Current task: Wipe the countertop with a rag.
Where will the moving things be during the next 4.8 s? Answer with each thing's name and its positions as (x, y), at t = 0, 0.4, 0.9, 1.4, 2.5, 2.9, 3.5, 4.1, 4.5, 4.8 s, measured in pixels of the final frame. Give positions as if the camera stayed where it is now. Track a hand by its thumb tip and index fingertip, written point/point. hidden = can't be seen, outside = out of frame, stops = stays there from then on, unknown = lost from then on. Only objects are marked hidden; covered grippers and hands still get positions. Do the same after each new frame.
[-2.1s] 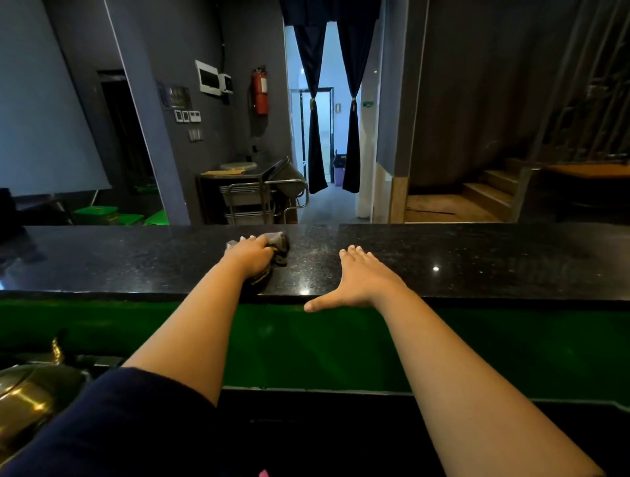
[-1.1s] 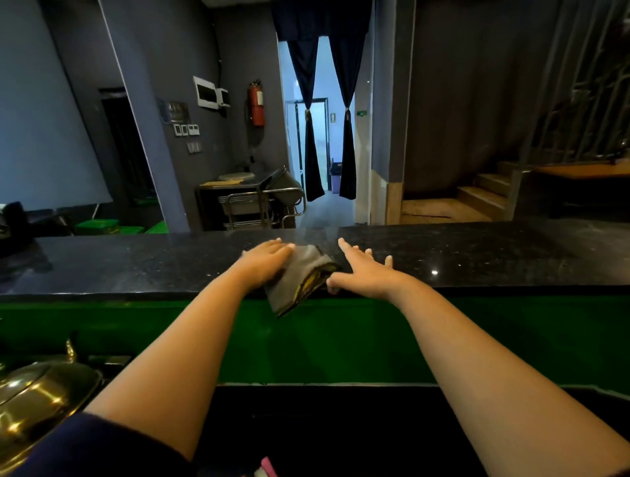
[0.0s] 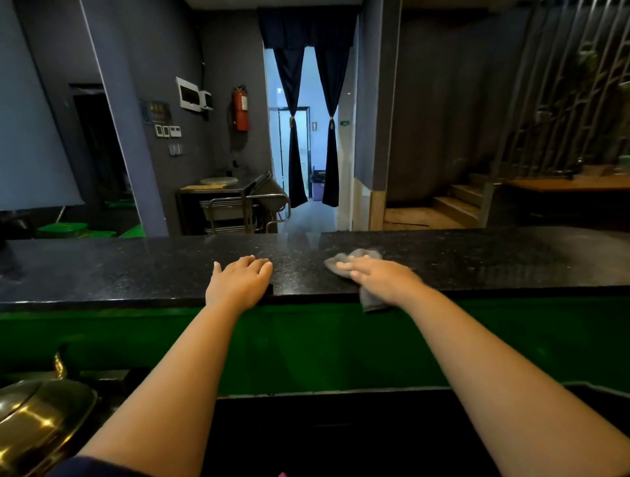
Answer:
gray rag with yellow trim: (366, 275) (331, 271) (308, 240) (322, 249) (394, 268) (361, 239) (386, 258) (438, 260) (468, 258) (449, 268)
left hand: (266, 263)/(267, 257) (295, 255)/(292, 247) (301, 259)/(296, 247) (294, 261)/(291, 246) (352, 253)/(340, 247) (354, 259)/(345, 247) (348, 261)/(345, 244) (401, 257)/(393, 253) (406, 257)/(394, 254) (401, 257)/(390, 249)
right hand: (353, 268)/(337, 261) (310, 271)/(297, 261) (301, 242)/(290, 234) (310, 255)/(303, 242) (379, 266)/(362, 256) (355, 241)/(344, 229) (374, 265)/(364, 248) (427, 261)/(407, 246) (456, 256)/(439, 244) (433, 261)/(418, 248)

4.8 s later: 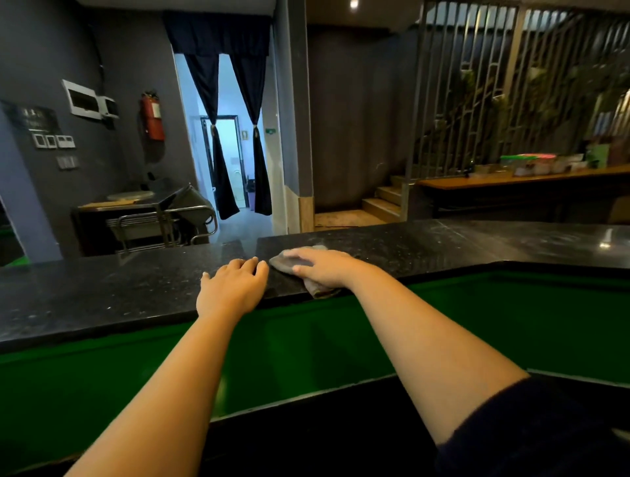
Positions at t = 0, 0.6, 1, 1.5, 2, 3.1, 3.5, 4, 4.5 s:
gray rag with yellow trim: (311, 269) (299, 259) (291, 238) (310, 239) (369, 243) (327, 249) (390, 259) (376, 260) (423, 260)
left hand: (257, 263)/(255, 255) (343, 251)/(312, 239) (319, 231)/(304, 227) (323, 235)/(320, 229) (382, 240)/(384, 233) (351, 241)/(339, 235) (402, 236)/(387, 236) (331, 248)/(331, 266) (339, 247)/(338, 272)
right hand: (292, 264)/(282, 252) (390, 290)/(386, 245) (389, 297)/(385, 242) (404, 291)/(401, 240) (404, 290)/(404, 233) (409, 275)/(421, 245) (416, 276)/(424, 233) (348, 262)/(346, 250) (411, 248)/(404, 252)

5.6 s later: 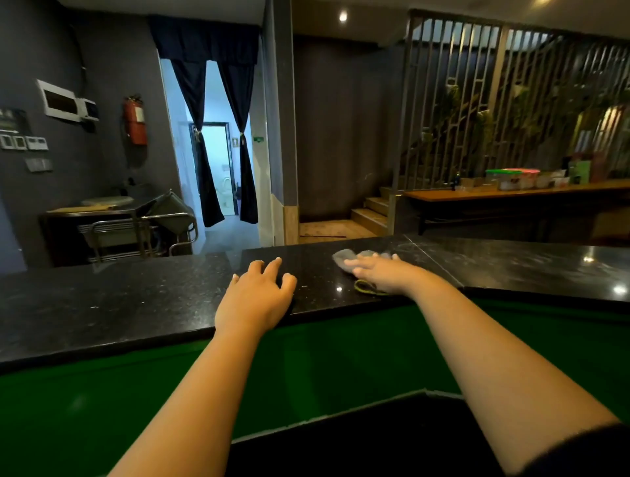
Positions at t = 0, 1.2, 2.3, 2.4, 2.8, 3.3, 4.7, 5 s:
gray rag with yellow trim: (364, 269) (407, 266) (429, 268) (429, 270) (380, 241) (417, 251) (471, 265) (430, 253)
left hand: (288, 272)/(279, 254) (370, 265)/(362, 259) (394, 246)/(382, 238) (449, 256)/(419, 247) (394, 242)/(372, 235) (421, 252)/(421, 248) (476, 266)/(465, 252) (445, 253)/(429, 245)
right hand: (356, 267)/(346, 260) (400, 263)/(382, 256) (454, 266)/(444, 243) (477, 295)/(468, 255) (477, 302)/(471, 255) (497, 306)/(483, 255) (514, 304)/(528, 257) (529, 300)/(548, 265)

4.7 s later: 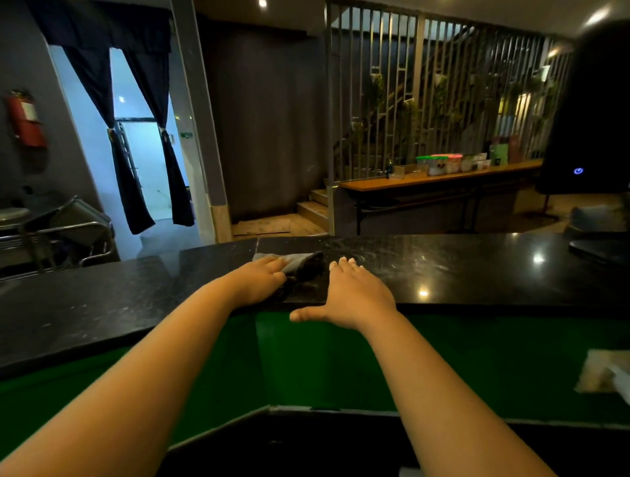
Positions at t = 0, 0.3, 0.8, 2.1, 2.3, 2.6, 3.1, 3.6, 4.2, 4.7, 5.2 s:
gray rag with yellow trim: (285, 270) (245, 261) (282, 280) (304, 287) (317, 267) (293, 250) (321, 252) (351, 266) (417, 269) (372, 270) (378, 243)
left hand: (284, 272)/(286, 255) (255, 260)/(250, 251) (278, 266)/(281, 244) (244, 269)/(249, 263) (271, 264)/(270, 256) (274, 270)/(269, 261) (276, 270)/(273, 262) (302, 265)/(302, 265) (335, 259)/(326, 258) (328, 268)/(322, 255) (330, 278)/(323, 259)
right hand: (288, 318)/(335, 257) (310, 310)/(350, 265) (306, 302)/(333, 252) (298, 286)/(281, 279) (310, 264)/(296, 262) (293, 246)/(280, 244) (305, 238)/(309, 235) (353, 263)/(335, 257) (404, 264)/(442, 254) (374, 266)/(374, 256) (369, 246)/(377, 248)

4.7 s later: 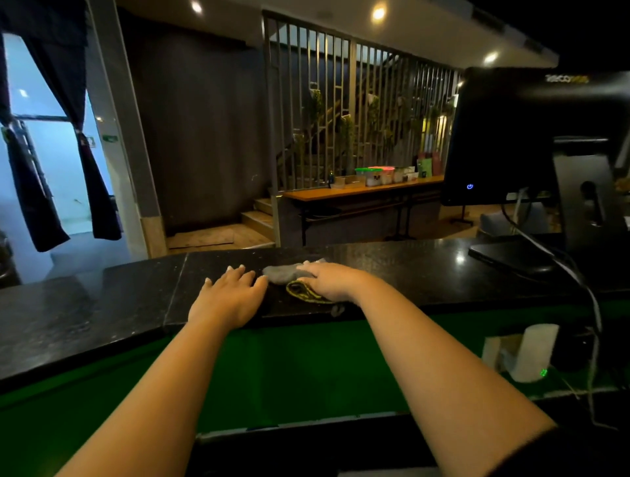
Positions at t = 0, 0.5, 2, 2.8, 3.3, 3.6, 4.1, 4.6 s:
gray rag with yellow trim: (303, 281) (313, 253) (263, 316) (279, 267) (234, 262) (217, 314) (162, 316) (142, 281)
left hand: (257, 283)/(254, 269) (260, 293)/(255, 273) (212, 302)/(216, 281) (198, 285)/(202, 274) (199, 280)/(195, 265) (166, 254)/(172, 256) (67, 329)/(75, 318) outside/(5, 316)
right hand: (305, 278)/(306, 266) (304, 256)/(312, 258) (255, 309)/(235, 299) (271, 262)/(286, 253) (225, 262)/(223, 260) (218, 317)/(195, 309) (144, 314)/(142, 306) (116, 279)/(138, 280)

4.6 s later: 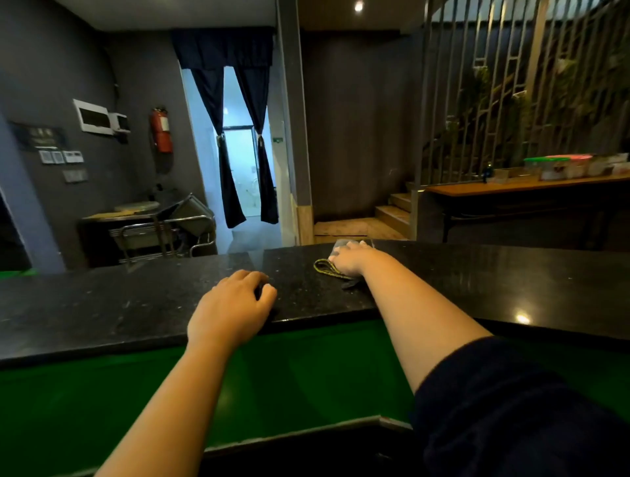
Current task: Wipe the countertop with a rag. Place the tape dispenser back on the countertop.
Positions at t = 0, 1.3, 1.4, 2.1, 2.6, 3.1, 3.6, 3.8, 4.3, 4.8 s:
gray rag with yellow trim: (343, 261) (294, 306) (273, 307) outside hidden hidden hidden hidden hidden hidden
left hand: (269, 281)/(269, 272) (179, 312)/(179, 292) (180, 311)/(181, 292) outside/(97, 431) unknown
right hand: (328, 256)/(336, 259) (279, 290)/(278, 282) (253, 295)/(257, 283) (196, 463)/(161, 434) unknown

